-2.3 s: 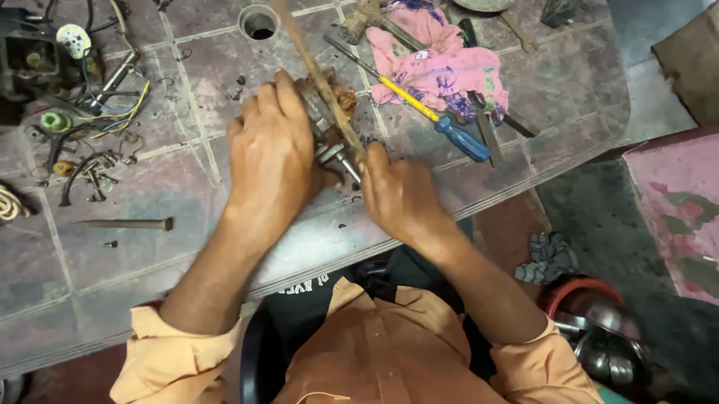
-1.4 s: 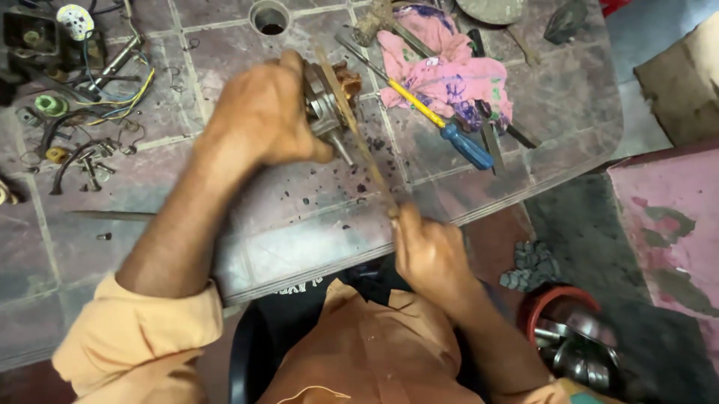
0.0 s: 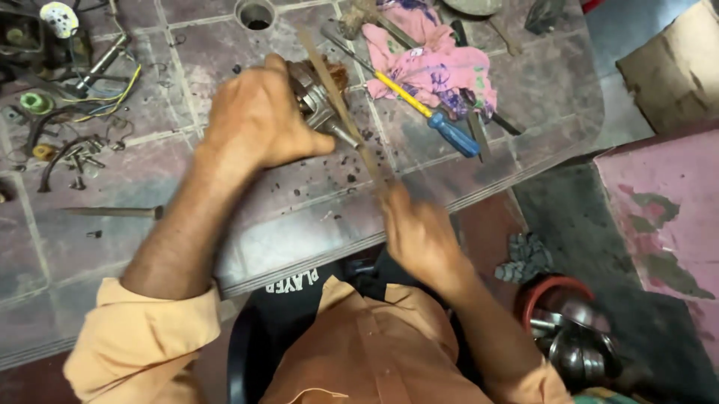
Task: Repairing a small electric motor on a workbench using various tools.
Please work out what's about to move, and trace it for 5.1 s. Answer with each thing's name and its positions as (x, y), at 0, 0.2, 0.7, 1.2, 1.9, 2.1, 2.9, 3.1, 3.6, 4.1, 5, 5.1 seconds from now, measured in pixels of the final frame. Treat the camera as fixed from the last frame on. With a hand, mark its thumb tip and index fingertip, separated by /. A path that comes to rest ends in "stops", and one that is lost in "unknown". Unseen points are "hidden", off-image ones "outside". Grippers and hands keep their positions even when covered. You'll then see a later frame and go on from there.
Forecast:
small electric motor with copper windings: (315, 92) (314, 97) (305, 95) (320, 104) (315, 108) (316, 114) (327, 138) (326, 137) (331, 143) (331, 141) (330, 126) (329, 124)
rusty saw blade: (346, 118) (360, 145) (337, 118) (321, 74) (319, 81) (468, 85) (365, 77) (397, 82) (398, 84) (386, 86) (403, 84) (410, 84)
left hand: (328, 144)/(272, 78) (325, 154)/(265, 83) (316, 145)/(265, 86) (324, 156)/(274, 88) (316, 156)/(273, 96) (323, 163)/(279, 98) (324, 185)/(300, 101) (316, 181)/(301, 94) (320, 188)/(311, 90) (328, 195)/(314, 87) (331, 181)/(305, 72) (332, 180)/(304, 70)
right hand: (387, 201)/(399, 182) (400, 224)/(405, 208) (387, 199)/(396, 197) (365, 155)/(367, 141) (370, 148)/(377, 138) (446, 134)/(437, 134) (343, 148)/(357, 127) (362, 137)/(382, 133) (372, 118)/(380, 103) (371, 136)/(371, 117) (371, 145)/(383, 122) (378, 131)/(387, 107)

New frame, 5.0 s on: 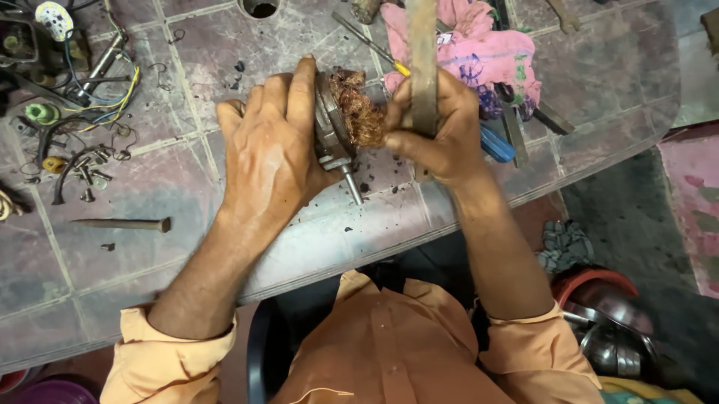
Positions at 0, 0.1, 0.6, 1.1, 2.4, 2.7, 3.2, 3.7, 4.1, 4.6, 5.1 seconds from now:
small electric motor with copper windings: (337, 118) (336, 117) (337, 115) (336, 115) (336, 119) (328, 119) (329, 126) (336, 111) (339, 113) (318, 113) (319, 114)
rusty saw blade: (424, 65) (433, 63) (432, 63) (429, 66) (422, 65) (423, 66) (414, 69) (434, 71) (465, 65) (433, 66) (450, 54)
left hand: (341, 177)/(303, 57) (342, 177)/(302, 56) (350, 174)/(297, 54) (348, 173)/(295, 53) (347, 179)/(299, 58) (346, 200)/(289, 53) (352, 174)/(303, 76) (370, 156)/(305, 60) (344, 184)/(305, 60) (333, 182)/(299, 48) (344, 159)/(300, 46)
right hand: (385, 140)/(399, 111) (392, 124)/(405, 92) (384, 121)/(402, 91) (386, 121)/(405, 96) (383, 142)/(400, 110) (381, 132)/(403, 110) (385, 148)/(395, 131) (388, 138)/(409, 115) (426, 116)/(434, 86) (397, 131)/(402, 98) (409, 84)/(418, 81)

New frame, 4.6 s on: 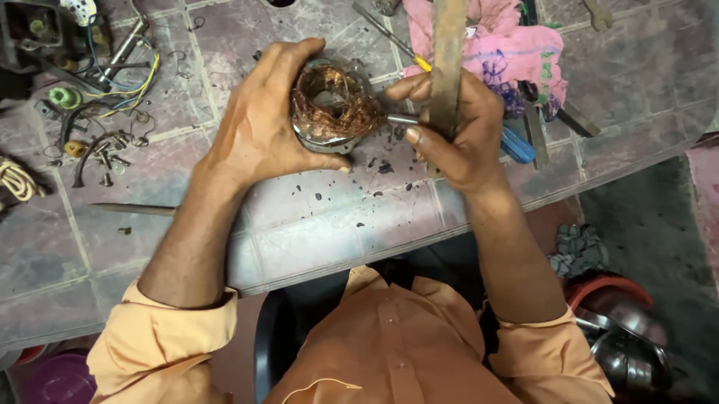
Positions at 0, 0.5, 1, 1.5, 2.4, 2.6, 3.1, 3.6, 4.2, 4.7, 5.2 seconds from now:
small electric motor with copper windings: (333, 105) (334, 106) (345, 104) (339, 102) (329, 104) (330, 103) (338, 110) (291, 62) (272, 48) (270, 41) (299, 63)
rusty saw blade: (447, 62) (465, 52) (453, 57) (445, 59) (437, 62) (434, 65) (433, 59) (484, 49) (488, 47) (486, 41) (460, 10)
left hand: (344, 174)/(318, 42) (357, 152)/(319, 38) (367, 134)/(373, 116) (366, 145)/(375, 127) (359, 149)/(351, 156) (364, 154)/(375, 145) (348, 183)/(349, 50) (325, 93)/(276, 16) (246, 36)/outside (254, 28)/outside (311, 109)/outside
right hand: (409, 125)/(416, 92) (423, 81)/(432, 77) (415, 100)/(425, 81) (412, 109)/(416, 85) (376, 144)/(390, 127) (374, 143)/(383, 124) (382, 124)/(405, 90) (433, 105)/(452, 74) (443, 121)/(456, 94) (453, 114)/(475, 88) (484, 76)/(499, 16)

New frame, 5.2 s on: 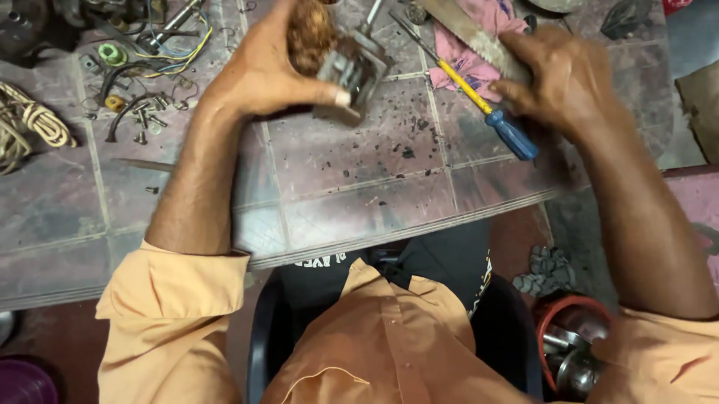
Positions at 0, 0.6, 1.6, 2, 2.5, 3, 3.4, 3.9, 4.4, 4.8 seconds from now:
small electric motor with copper windings: (337, 62) (366, 87) (400, 106) (362, 96) (374, 100) (364, 97) (363, 78) (375, 91) (369, 96) (369, 95)
rusty saw blade: (474, 36) (518, 60) stops
blue-handled screwdriver with yellow shaft: (466, 89) (480, 91) (538, 203) (515, 200) (511, 186) (523, 169) (466, 193) (477, 147) (519, 177) (506, 176)
left hand: (343, 102)/outside (371, 147)/(377, 42) (411, 148)/(394, 70) (378, 136)/(360, 56) (398, 141)/(364, 38) (389, 134)/(363, 56) (401, 115)/(353, 38) (403, 133)/(366, 46) (385, 142)/(368, 48) (387, 137)/(368, 48)
right hand: (492, 92)/(507, 42) (503, 135)/(507, 109) (550, 266)/(558, 237) (532, 261)/(532, 236) (534, 254)/(526, 227) (546, 222)/(522, 195) (467, 264)/(454, 205) (450, 227)/(459, 182) (539, 248)/(533, 215) (528, 243)/(515, 208)

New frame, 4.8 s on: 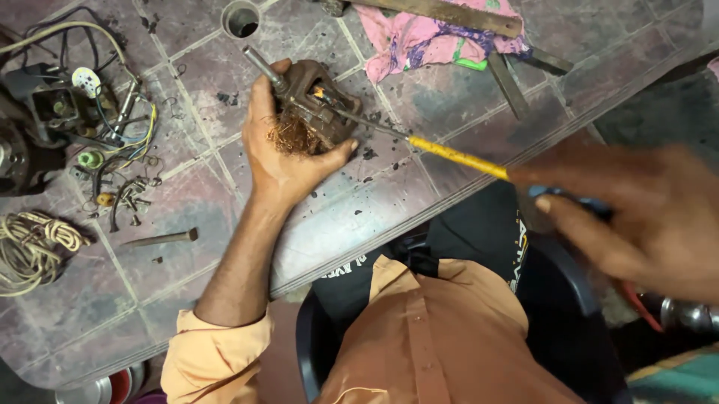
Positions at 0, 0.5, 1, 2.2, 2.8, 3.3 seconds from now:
small electric motor with copper windings: (310, 108) (302, 101) (286, 87) (288, 72) (292, 65) (331, 76)
blue-handled screwdriver with yellow shaft: (458, 158) (442, 158) (407, 169) (389, 167) (353, 99) (374, 56)
left hand: (349, 140)/(285, 63) (343, 122)/(268, 66) (333, 106)/(250, 56) (351, 92)/(247, 58) (341, 71)/(268, 40) (362, 101)/(304, 29)
right hand: (536, 210)/(514, 170) (506, 203)/(488, 170) (459, 222)/(436, 181) (424, 274)/(407, 239) (344, 192)/(368, 161) outside/(427, 20)

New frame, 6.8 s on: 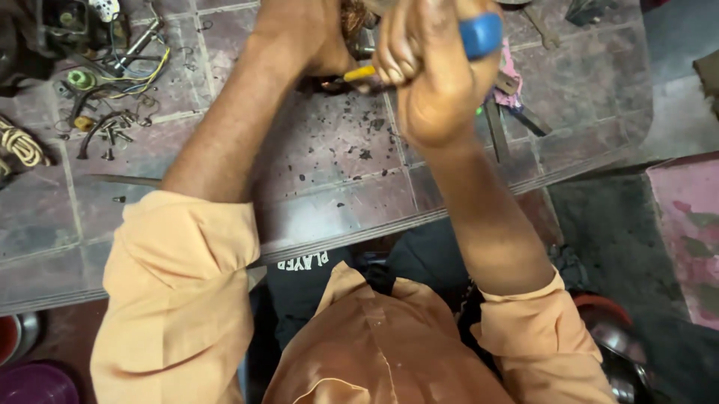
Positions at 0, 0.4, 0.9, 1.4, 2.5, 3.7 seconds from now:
small electric motor with copper windings: (346, 45) (339, 53) (340, 60) (331, 60) (315, 76) (298, 92)
blue-handled screwdriver with yellow shaft: (368, 72) (381, 105) (397, 160) (510, 135) (413, 102) hidden
left hand: (359, 79)/(327, 25) (363, 68)/(335, 23) (360, 57)/(332, 26) (349, 70)/(316, 24) (337, 96)/(303, 37) (307, 94)/(268, 50)
right hand: outside/(423, 39) (475, 78)/(441, 119) (469, 239)/(445, 226) (679, 209)/(606, 194) (405, 194)/(425, 147) (393, 10)/(387, 16)

